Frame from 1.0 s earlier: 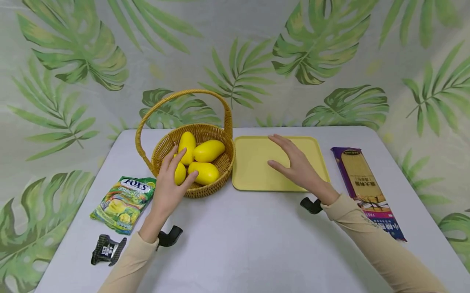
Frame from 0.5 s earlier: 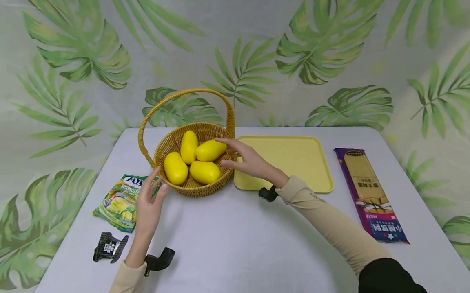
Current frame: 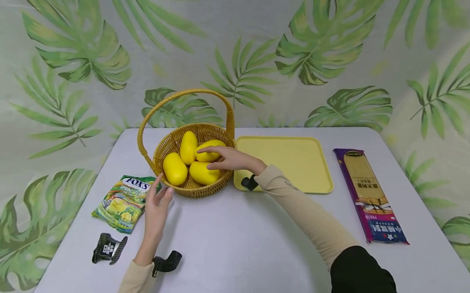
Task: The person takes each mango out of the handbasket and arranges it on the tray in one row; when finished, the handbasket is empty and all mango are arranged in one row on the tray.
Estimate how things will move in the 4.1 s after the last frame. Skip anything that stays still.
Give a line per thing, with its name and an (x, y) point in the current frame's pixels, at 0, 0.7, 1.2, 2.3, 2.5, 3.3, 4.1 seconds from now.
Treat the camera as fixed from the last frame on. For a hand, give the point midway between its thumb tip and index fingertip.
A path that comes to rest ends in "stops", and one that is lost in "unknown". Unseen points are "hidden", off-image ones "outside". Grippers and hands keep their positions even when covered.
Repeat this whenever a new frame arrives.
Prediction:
yellow mango: (204, 173) (201, 173) (199, 169) (246, 152) (257, 153) (249, 161) (247, 160)
right hand: (206, 160) (201, 169) (200, 166) (249, 148) (260, 149) (249, 156) (250, 144)

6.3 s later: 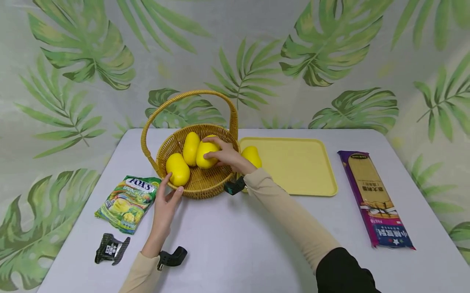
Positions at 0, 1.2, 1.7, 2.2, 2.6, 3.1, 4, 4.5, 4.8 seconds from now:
yellow mango: (208, 152) (271, 153) (276, 163) stops
right hand: (207, 148) (273, 150) (277, 159) (273, 161) (279, 157) (262, 148) (199, 139) (191, 145) (190, 148)

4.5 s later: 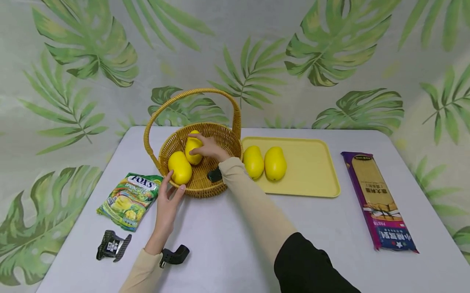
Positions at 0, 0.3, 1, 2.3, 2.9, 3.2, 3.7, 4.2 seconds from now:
yellow mango: (194, 147) (194, 147) (198, 147) (264, 148) (300, 155) (299, 162) stops
right hand: (193, 144) (192, 147) (199, 143) (267, 143) (304, 148) (304, 155) (303, 158) (309, 155)

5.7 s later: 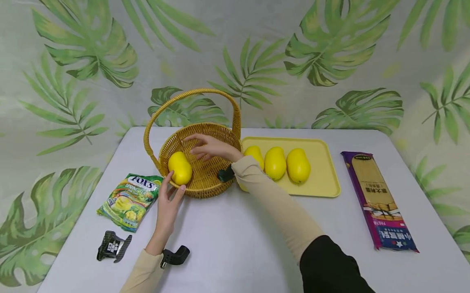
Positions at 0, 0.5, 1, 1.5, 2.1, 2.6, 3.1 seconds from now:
yellow mango: (180, 168) (180, 168) (183, 174) (193, 167) (224, 154) (278, 153) (316, 153)
right hand: (192, 146) (185, 156) (182, 165) (191, 159) (224, 146) (279, 144) (319, 144)

